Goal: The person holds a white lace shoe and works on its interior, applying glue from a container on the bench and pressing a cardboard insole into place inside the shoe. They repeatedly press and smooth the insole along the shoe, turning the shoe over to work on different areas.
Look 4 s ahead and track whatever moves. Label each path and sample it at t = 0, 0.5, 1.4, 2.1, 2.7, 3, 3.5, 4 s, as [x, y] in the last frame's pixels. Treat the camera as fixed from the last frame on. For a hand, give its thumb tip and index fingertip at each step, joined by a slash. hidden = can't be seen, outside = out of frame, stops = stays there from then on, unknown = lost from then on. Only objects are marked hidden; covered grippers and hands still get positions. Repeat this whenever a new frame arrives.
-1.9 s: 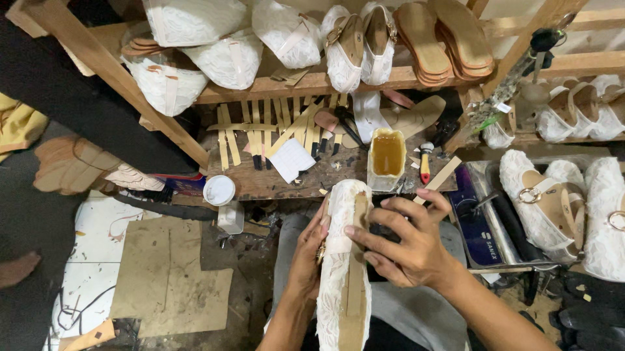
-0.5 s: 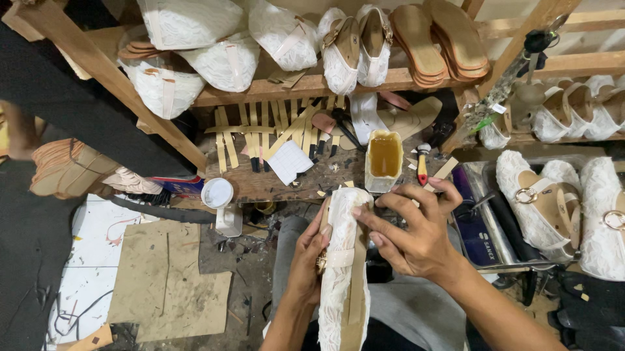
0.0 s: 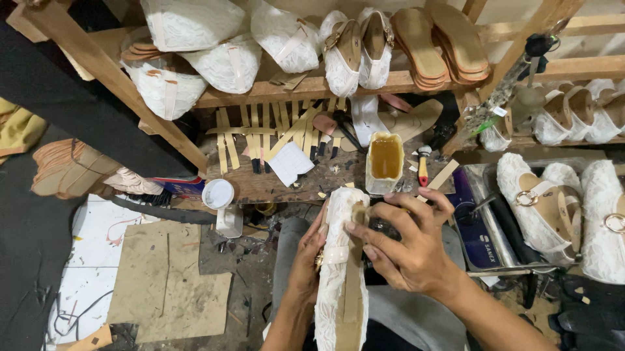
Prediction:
white lace shoe: [342, 273] [333, 259] [346, 256] stops
left hand: [324, 233]/[331, 202] [301, 222]/[342, 220] [323, 233]/[329, 204] [322, 236]/[331, 206] [321, 233]/[330, 204] [321, 234]/[328, 205] stops
right hand: [363, 242]/[348, 219] [401, 176]/[382, 152] [375, 243]/[356, 209] [370, 251]/[354, 220] [366, 277]/[347, 247] [361, 287]/[346, 255] [365, 272]/[347, 247] [371, 252]/[352, 229]

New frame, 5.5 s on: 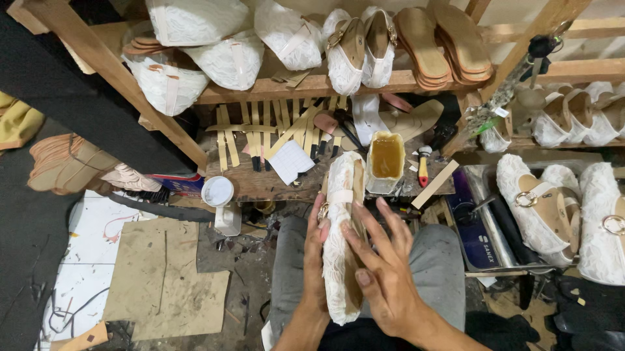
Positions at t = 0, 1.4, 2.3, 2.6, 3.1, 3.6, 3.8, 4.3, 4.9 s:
left hand: [320, 226]/[324, 196] [327, 222]/[335, 198] [324, 220]/[334, 198] [325, 222]/[336, 199] [327, 225]/[334, 199] [326, 226]/[333, 199] [328, 228]/[334, 197] [331, 230]/[335, 197] [326, 232]/[338, 200]
right hand: [364, 266]/[345, 225] [367, 296]/[343, 263] [359, 307]/[341, 277] [356, 313]/[341, 281] [358, 299]/[341, 273] [360, 284]/[344, 261] [367, 264]/[351, 243] [380, 243]/[363, 223] [385, 242]/[368, 227]

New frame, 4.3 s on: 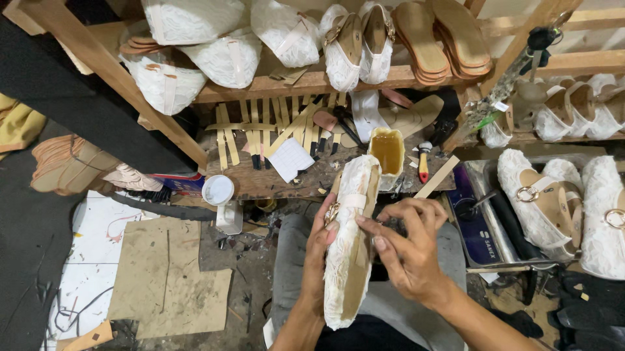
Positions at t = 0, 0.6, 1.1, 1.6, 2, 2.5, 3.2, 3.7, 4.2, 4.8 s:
white lace shoe: [351, 242] [349, 244] [370, 217] [345, 219] [341, 228] [352, 224] [354, 225] [356, 227] stops
left hand: [330, 227]/[334, 195] [325, 229]/[338, 197] [298, 261]/[339, 199] [359, 252]/[306, 207] [364, 258]/[316, 222] [370, 253]/[335, 222] [370, 250]/[337, 220] [372, 254]/[340, 220] [374, 257]/[341, 220] [375, 260]/[342, 218]
right hand: [380, 240]/[363, 220] [384, 238]/[368, 224] [423, 189]/[422, 164] [410, 181]/[404, 162] [396, 169]/[381, 150] [395, 237]/[372, 213] [386, 262]/[358, 230] [391, 263]/[360, 233] [395, 267]/[359, 239] [391, 263]/[356, 237]

